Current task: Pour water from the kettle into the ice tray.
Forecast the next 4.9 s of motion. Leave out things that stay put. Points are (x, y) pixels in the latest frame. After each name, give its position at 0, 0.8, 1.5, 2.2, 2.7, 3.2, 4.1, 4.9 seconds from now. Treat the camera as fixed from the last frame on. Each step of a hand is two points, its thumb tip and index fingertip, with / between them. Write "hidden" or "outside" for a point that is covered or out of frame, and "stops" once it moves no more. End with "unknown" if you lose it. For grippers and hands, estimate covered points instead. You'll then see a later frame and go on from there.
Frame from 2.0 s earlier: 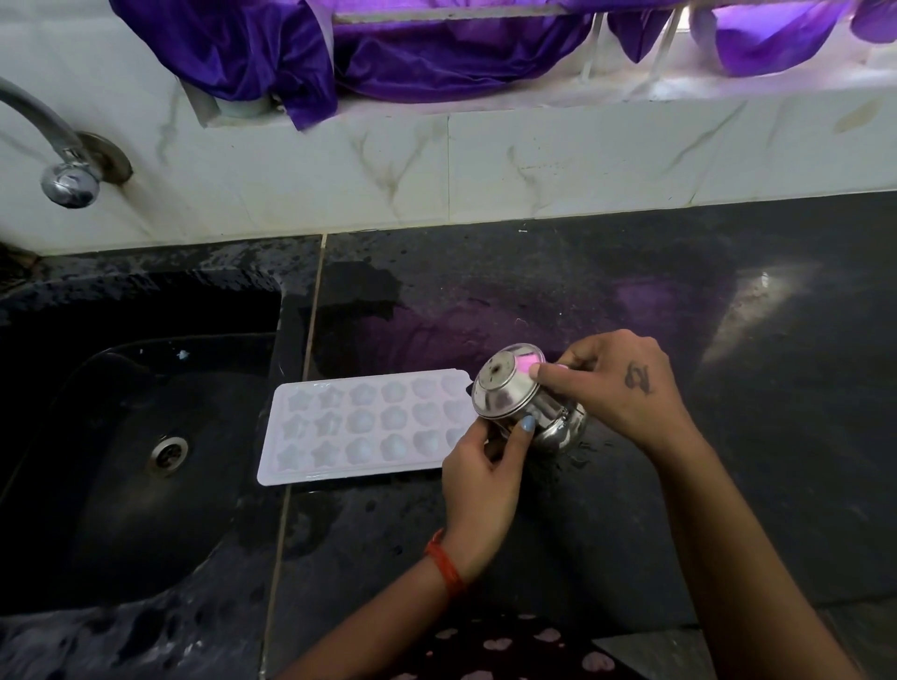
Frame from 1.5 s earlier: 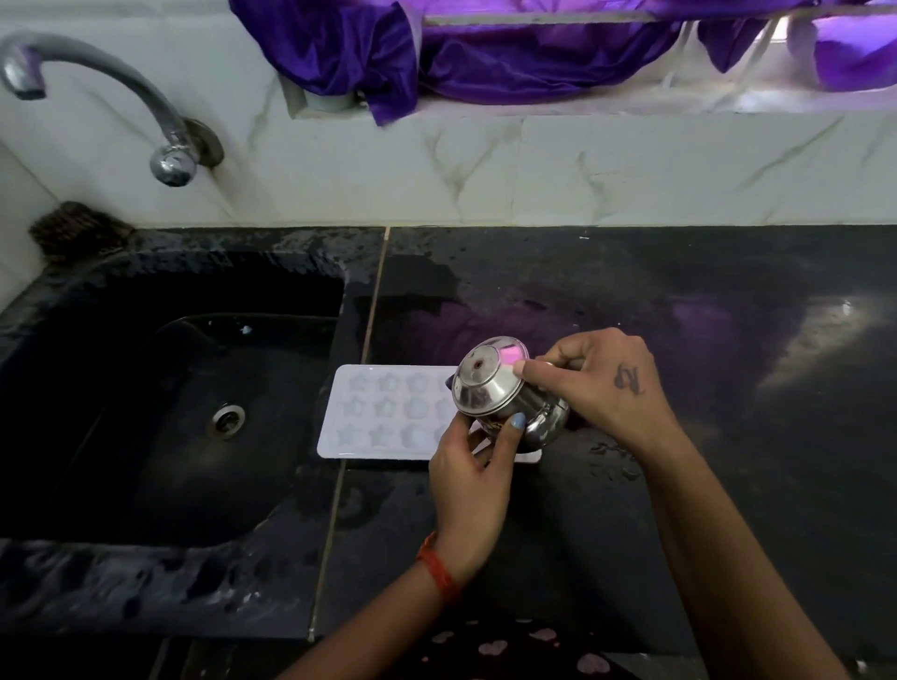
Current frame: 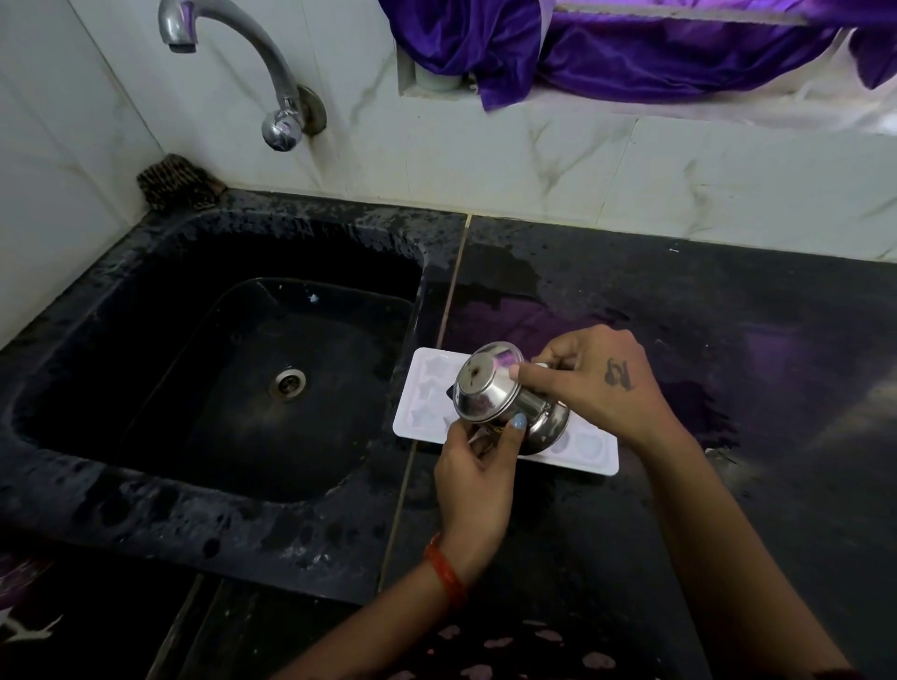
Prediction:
small steel kettle: (509, 397) (533, 410) (558, 410) (569, 418) (582, 417) (607, 428) (637, 424) (649, 437)
left hand: (521, 419)/(500, 410) (548, 428)/(535, 422) (565, 433)/(548, 428) (571, 440)/(569, 434) (595, 442)/(577, 433) (604, 451)/(601, 447) (634, 448)/(636, 447) (635, 456)/(637, 456)
right hand: (510, 361)/(530, 381) (519, 368)/(558, 390) (559, 371)/(580, 396) (561, 371)/(590, 385) (584, 379)/(610, 408) (601, 384)/(634, 405) (645, 381)/(664, 408) (644, 384)/(678, 410)

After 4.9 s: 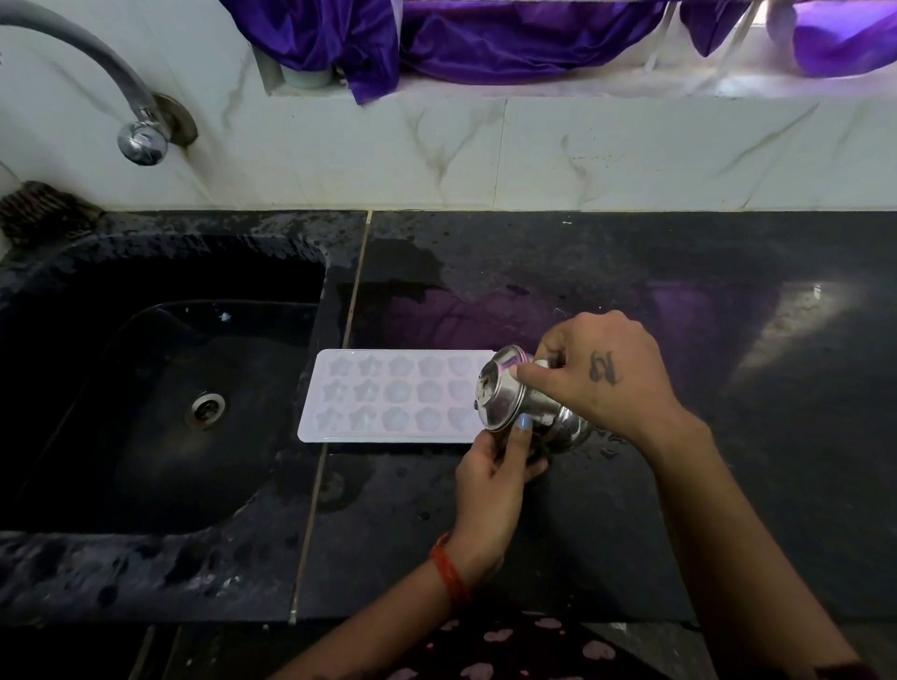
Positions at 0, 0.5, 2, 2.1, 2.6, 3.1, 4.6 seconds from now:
small steel kettle: (530, 400) (537, 395) (567, 403) (564, 401) (520, 388) (445, 348) (388, 242)
left hand: (522, 420)/(530, 420) (548, 418)/(544, 417) (571, 427)/(574, 422) (570, 425)/(574, 423) (533, 409)/(512, 397) (438, 353)/(419, 336) (390, 245)/(357, 223)
right hand: (511, 351)/(548, 370) (539, 358)/(566, 380) (564, 360)/(596, 382) (566, 361)/(595, 382) (529, 352)/(552, 377) (442, 299)/(461, 324) (403, 213)/(411, 223)

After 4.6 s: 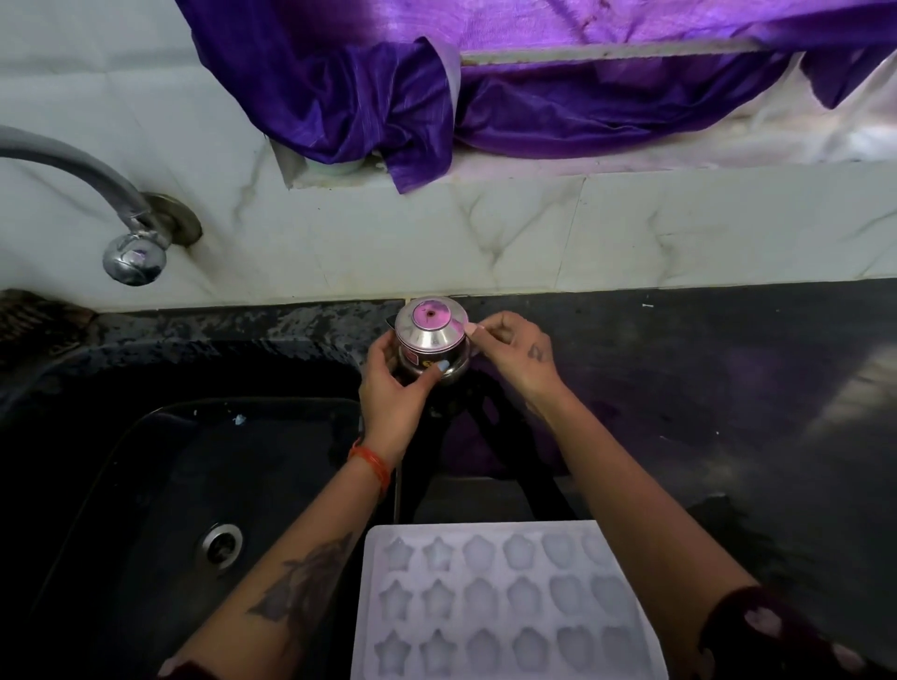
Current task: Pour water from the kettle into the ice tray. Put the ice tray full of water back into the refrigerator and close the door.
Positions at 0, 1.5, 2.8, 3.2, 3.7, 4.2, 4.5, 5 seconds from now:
white ice tray: (505, 603) (489, 605) outside hidden hidden hidden hidden hidden
left hand: (446, 366)/(401, 335) (366, 620)/(369, 575) outside unknown
right hand: (462, 327)/(472, 337) (613, 598)/(625, 538) outside outside unknown

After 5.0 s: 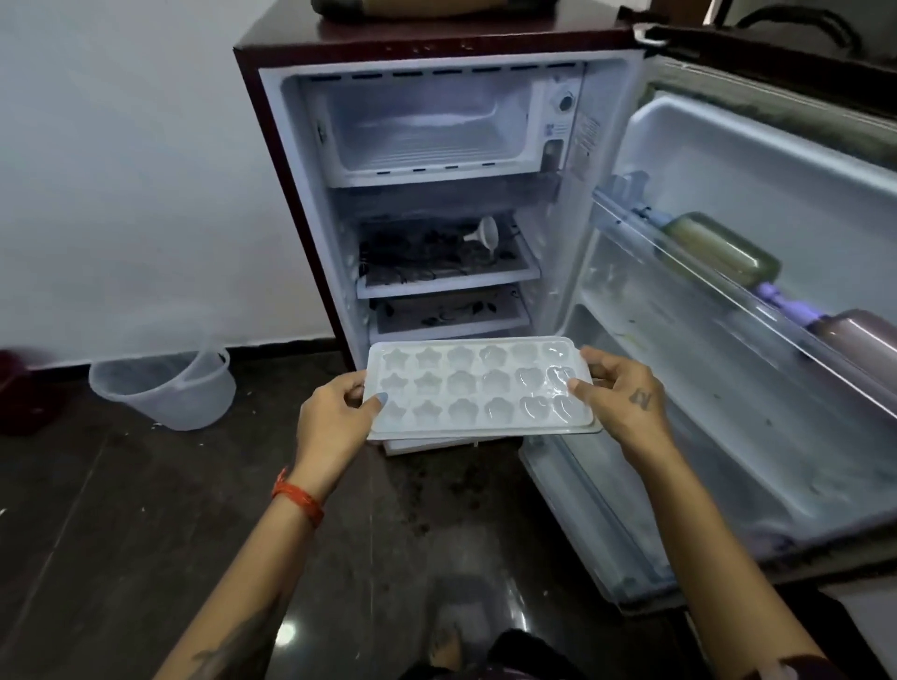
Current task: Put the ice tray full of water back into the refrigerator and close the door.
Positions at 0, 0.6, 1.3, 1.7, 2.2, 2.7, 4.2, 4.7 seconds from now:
white ice tray: (479, 387) (451, 282) (435, 189) (433, 151) (433, 137) stops
left hand: (382, 393)/(376, 372) (372, 288)/(367, 278) (365, 202)/(357, 196) (381, 166)/(363, 153) (387, 151)/(371, 142) (388, 152)/(370, 148) (419, 214)/(391, 194) (435, 314)/(402, 283)
right hand: (569, 384)/(575, 350) (521, 274)/(523, 256) (495, 178)/(502, 165) (487, 141)/(494, 134) (483, 125)/(490, 122) (477, 129)/(480, 126) (438, 206)/(442, 187) (458, 310)/(461, 279)

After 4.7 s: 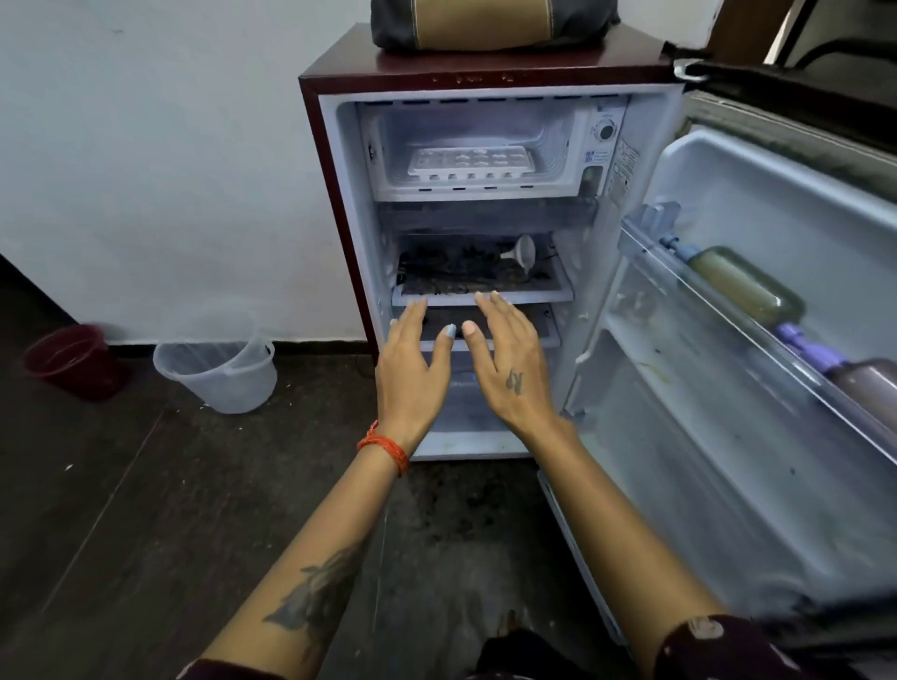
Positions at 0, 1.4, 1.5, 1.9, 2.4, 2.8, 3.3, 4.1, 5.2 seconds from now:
maroon refrigerator door: (736, 372) (736, 372) (736, 372) (694, 350) (684, 347) (644, 347) (550, 345) (524, 316) (501, 284)
left hand: (448, 326)/(422, 294) outside/(837, 602) outside/(874, 601) outside outside outside (830, 656)/(739, 574) (564, 495)/(480, 446) (384, 288)/(320, 236)
right hand: (469, 323)/(477, 295) outside outside outside outside outside outside/(850, 643) (596, 506)/(642, 437) (426, 283)/(441, 236)

